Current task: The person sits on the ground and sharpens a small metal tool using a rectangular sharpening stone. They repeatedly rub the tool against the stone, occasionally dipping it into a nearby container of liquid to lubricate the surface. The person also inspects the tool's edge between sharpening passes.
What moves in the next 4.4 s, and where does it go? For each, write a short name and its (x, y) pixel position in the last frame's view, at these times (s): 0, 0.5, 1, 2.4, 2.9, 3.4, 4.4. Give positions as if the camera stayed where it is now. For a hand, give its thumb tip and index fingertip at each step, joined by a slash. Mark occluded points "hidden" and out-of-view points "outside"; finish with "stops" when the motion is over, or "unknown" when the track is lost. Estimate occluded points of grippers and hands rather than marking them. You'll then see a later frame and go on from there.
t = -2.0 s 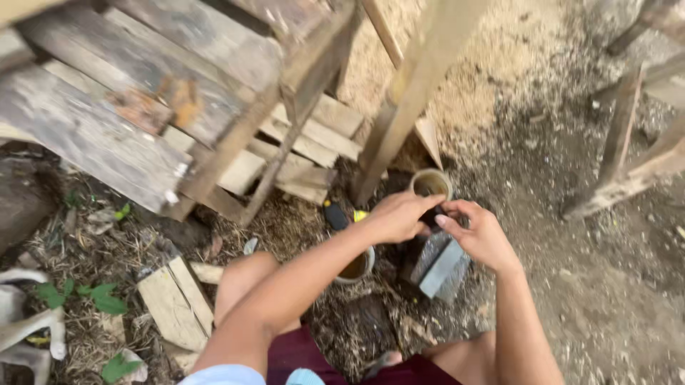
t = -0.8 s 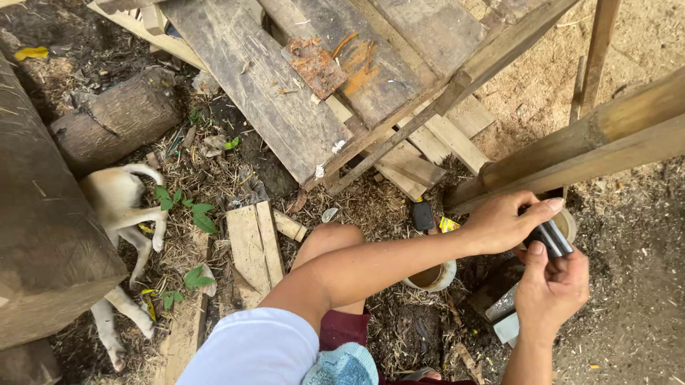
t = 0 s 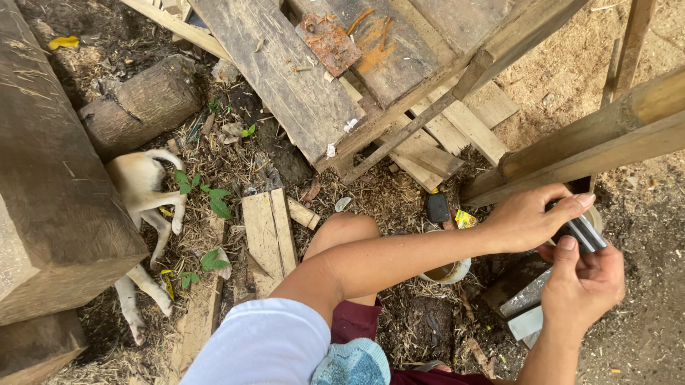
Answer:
black metal blade holder with blades: (578, 228) (585, 258) (590, 251) (583, 226) (589, 202) (591, 205) (590, 187)
left hand: (584, 210)/(574, 216) (594, 262)/(592, 241) (590, 270)/(583, 246) (600, 202)/(579, 215) (585, 199)/(586, 176) (620, 227)/(620, 202) (596, 183)/(579, 176)
right hand: (570, 239)/(579, 235) (626, 265)/(596, 257) (627, 256)/(600, 239) (569, 236)/(591, 224) (648, 217)/(610, 196) (623, 204)/(587, 195) (597, 208)/(609, 186)

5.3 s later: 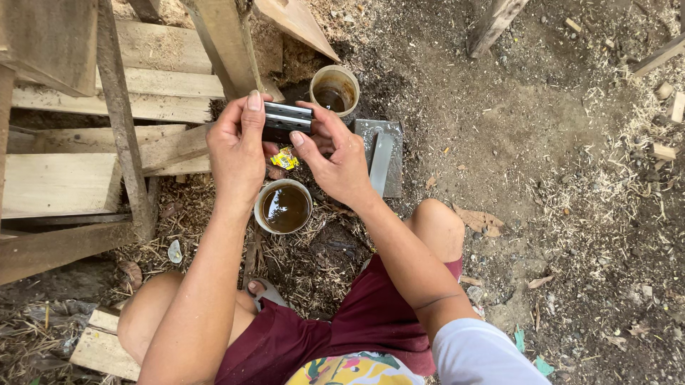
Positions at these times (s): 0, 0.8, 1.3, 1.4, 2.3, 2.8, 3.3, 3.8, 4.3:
black metal blade holder with blades: (283, 120) (276, 129) (271, 132) (269, 131) (299, 115) (307, 118) (306, 120) (305, 121) (271, 129)
left hand: (253, 99)/(271, 104) (242, 98)/(263, 118) (243, 101)/(261, 124) (249, 102)/(260, 125) (303, 121)/(289, 104) (312, 126)/(296, 107) (312, 128)/(297, 109) (310, 130)/(298, 115) (246, 101)/(266, 120)
right hand: (295, 136)/(301, 103) (290, 145)/(295, 110) (285, 149)/(290, 112) (285, 149)/(291, 112) (335, 96)/(306, 98) (336, 96)/(313, 107) (341, 97)/(313, 108) (336, 100)/(313, 111) (280, 147)/(288, 112)

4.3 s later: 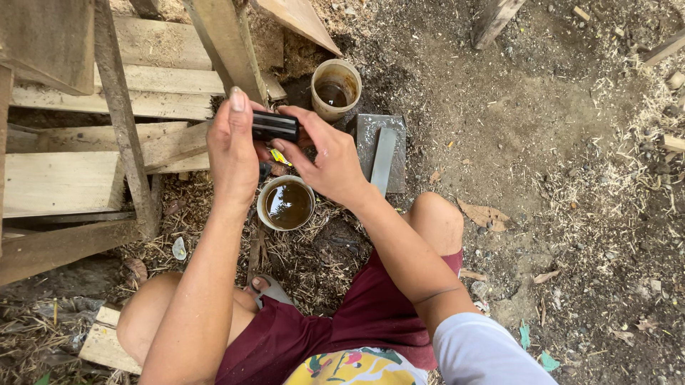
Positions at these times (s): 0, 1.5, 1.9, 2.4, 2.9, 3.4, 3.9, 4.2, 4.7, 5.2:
black metal blade holder with blades: (270, 126) (267, 134) (268, 129) (281, 107) (360, 74) (388, 171) (389, 174) (380, 183) (375, 200) (374, 186)
left hand: (244, 98)/(265, 117) (234, 98)/(261, 124) (225, 95)/(255, 123) (268, 104)/(271, 94) (356, 114)/(352, 92) (380, 188)/(396, 168) (378, 194)/(371, 187) (397, 188)/(381, 168) (386, 196)/(373, 182) (383, 180)/(371, 165)
right hand: (280, 144)/(287, 109) (275, 149)/(283, 116) (277, 149)/(285, 115) (296, 129)/(303, 102) (411, 101)/(412, 83) (392, 192)/(402, 172) (399, 189)/(402, 170) (396, 207)/(396, 191) (390, 192)/(387, 173) (386, 187)/(384, 170)

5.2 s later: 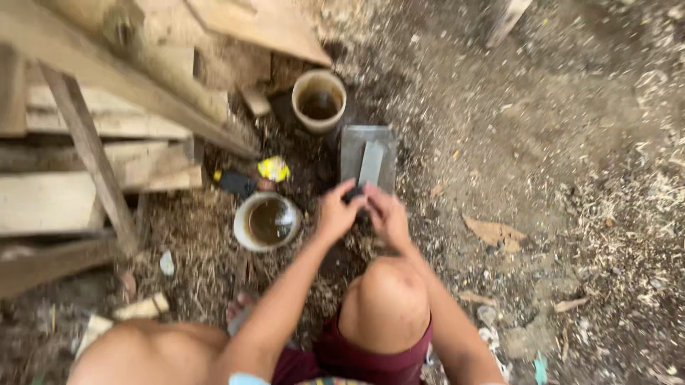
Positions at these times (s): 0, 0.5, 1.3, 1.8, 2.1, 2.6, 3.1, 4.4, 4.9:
black metal blade holder with blades: (354, 192) (377, 153) (382, 195) (391, 176) (385, 210) (371, 174) (396, 159) (417, 156) (419, 152)
left hand: (364, 186)/(353, 168) (388, 169)/(375, 150) (393, 196)/(384, 178) (398, 194)/(388, 175) (398, 194)/(389, 173) (390, 175)/(375, 157) (406, 176)/(398, 158) (424, 177)/(415, 159) (426, 165)/(415, 144)
right hand: (368, 194)/(365, 175) (391, 180)/(391, 166) (390, 202)/(389, 186) (398, 200)/(399, 184) (397, 199)/(399, 181) (386, 186)/(385, 168) (402, 184)/(402, 168) (421, 183)/(425, 165) (424, 178)/(427, 158)

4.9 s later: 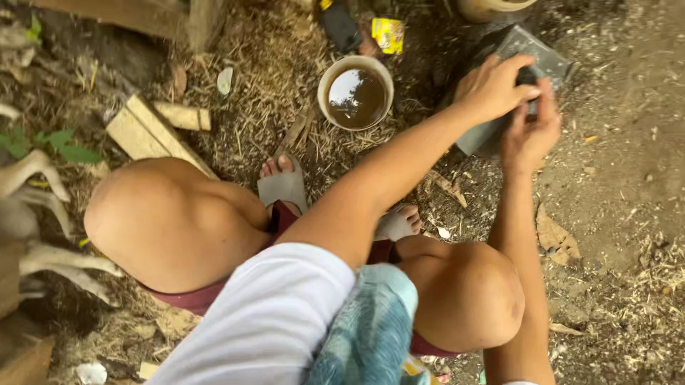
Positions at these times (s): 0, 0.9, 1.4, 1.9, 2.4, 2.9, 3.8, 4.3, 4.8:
black metal blade holder with blades: (528, 79) (521, 68) (485, 115) (459, 112) (484, 105) (508, 79) (519, 101) (496, 130) (473, 101)
left hand: (530, 99)/(525, 67) (531, 80)/(523, 45) (502, 119)/(497, 92) (479, 117)/(470, 89) (491, 118)/(483, 95) (508, 102)/(501, 78) (521, 118)/(513, 92) (520, 144)/(517, 122) (500, 104)/(494, 75)
right hand: (516, 114)/(534, 90) (519, 94)/(538, 71) (495, 124)/(514, 101) (476, 119)/(487, 97) (485, 124)/(495, 104) (501, 114)/(512, 92) (509, 129)/(527, 104) (495, 147)/(508, 130) (494, 112)/(508, 89)

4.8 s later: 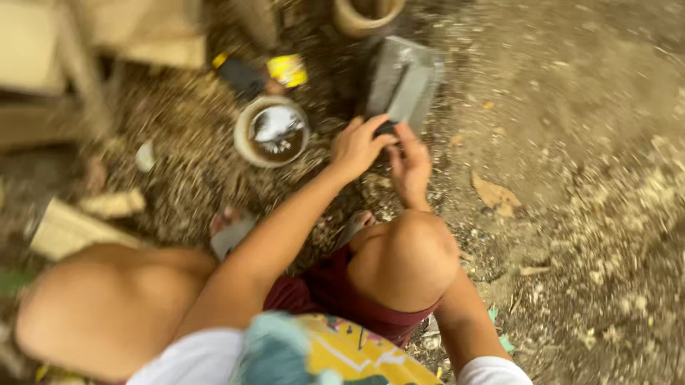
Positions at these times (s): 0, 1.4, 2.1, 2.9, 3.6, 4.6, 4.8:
black metal blade holder with blades: (386, 129) (398, 106) (367, 133) (365, 127) (371, 66) (373, 116) (387, 72)
left hand: (407, 129)/(399, 106) (399, 125)/(390, 106) (383, 130)/(369, 107) (384, 106)/(370, 83) (379, 90)/(365, 69) (392, 96)/(380, 73) (396, 83)/(385, 62)
right hand: (406, 136)/(411, 116) (402, 131)/(402, 117) (381, 130)/(384, 110) (381, 113)/(387, 94) (377, 103)/(380, 85) (391, 104)/(391, 85) (394, 100)/(395, 78)

